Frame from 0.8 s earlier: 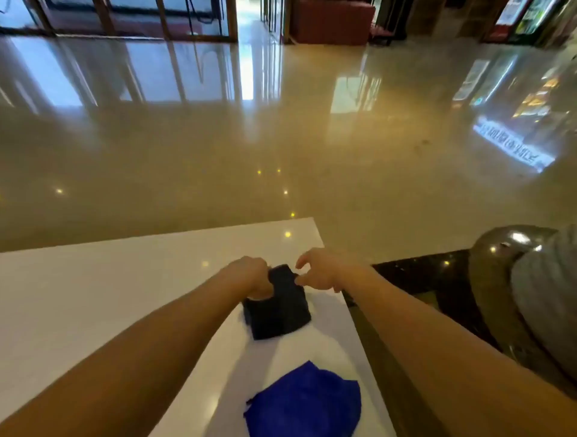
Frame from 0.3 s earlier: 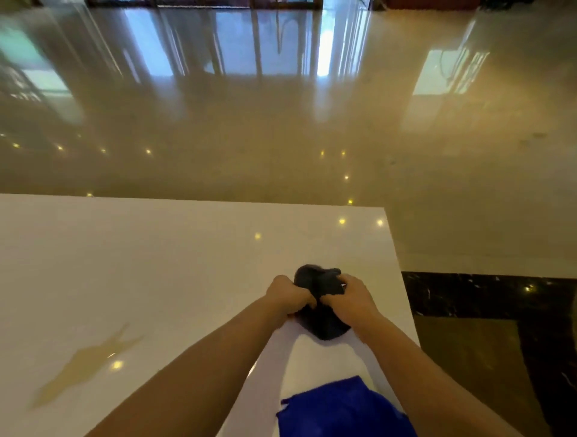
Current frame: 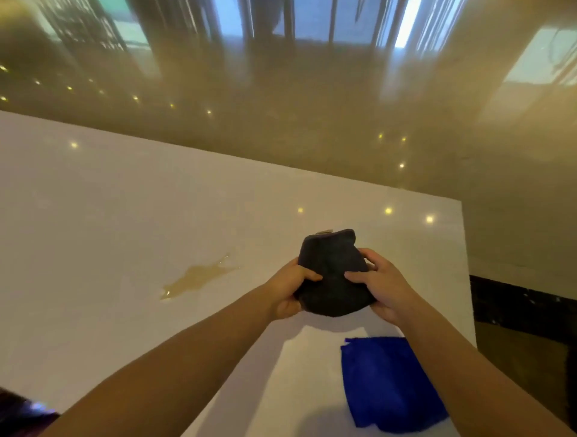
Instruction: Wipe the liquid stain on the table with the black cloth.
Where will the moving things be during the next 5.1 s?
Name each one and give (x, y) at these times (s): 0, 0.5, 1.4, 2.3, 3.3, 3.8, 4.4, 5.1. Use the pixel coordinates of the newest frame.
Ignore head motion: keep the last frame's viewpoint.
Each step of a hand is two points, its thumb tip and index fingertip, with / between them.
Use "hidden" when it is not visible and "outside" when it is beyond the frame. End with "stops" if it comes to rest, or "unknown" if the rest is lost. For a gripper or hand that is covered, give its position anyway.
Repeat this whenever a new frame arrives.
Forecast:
black cloth: (333, 274) (283, 297) (256, 375) (223, 251) (287, 305) (294, 359) (217, 366) (322, 313)
left hand: (326, 281)/(328, 262) (153, 293)/(136, 287) (135, 315)/(108, 308) (135, 314)/(110, 307) (128, 319)/(110, 308) (146, 318)/(111, 306) (146, 318)/(115, 305) (312, 294)/(309, 286)
right hand: (342, 273)/(344, 253) (264, 294)/(275, 265) (216, 352)/(247, 328) (192, 248)/(191, 239) (247, 297)/(268, 276) (249, 341)/(275, 319) (158, 366)/(186, 328) (341, 305)/(343, 292)

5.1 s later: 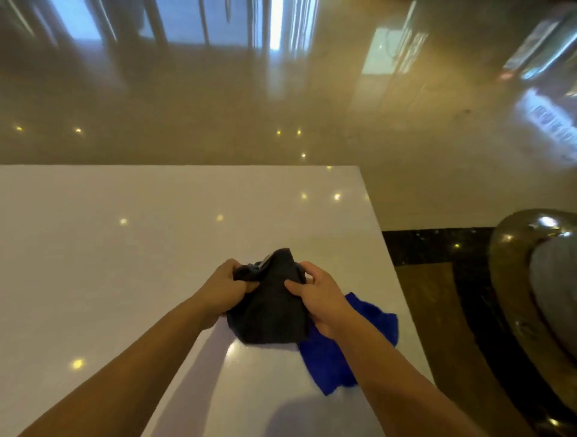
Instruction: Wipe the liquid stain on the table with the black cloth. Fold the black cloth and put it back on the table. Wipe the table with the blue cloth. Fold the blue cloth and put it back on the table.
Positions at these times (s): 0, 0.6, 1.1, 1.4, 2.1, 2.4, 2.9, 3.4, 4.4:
black cloth: (269, 302) (320, 241) stops
blue cloth: (344, 344) (349, 339) (200, 399) (218, 266) (164, 215) outside (88, 305) (109, 296) outside
left hand: (253, 284)/(248, 278) (208, 283)/(194, 271) (49, 425)/(3, 417) (48, 426)/(3, 416) (48, 420)/(8, 414) outside outside outside outside
right hand: (285, 285)/(283, 272) (323, 354)/(322, 319) (185, 430)/(158, 402) (191, 281)/(198, 252) (138, 222)/(148, 201) outside (57, 318)/(76, 284) (82, 303)/(102, 270) outside

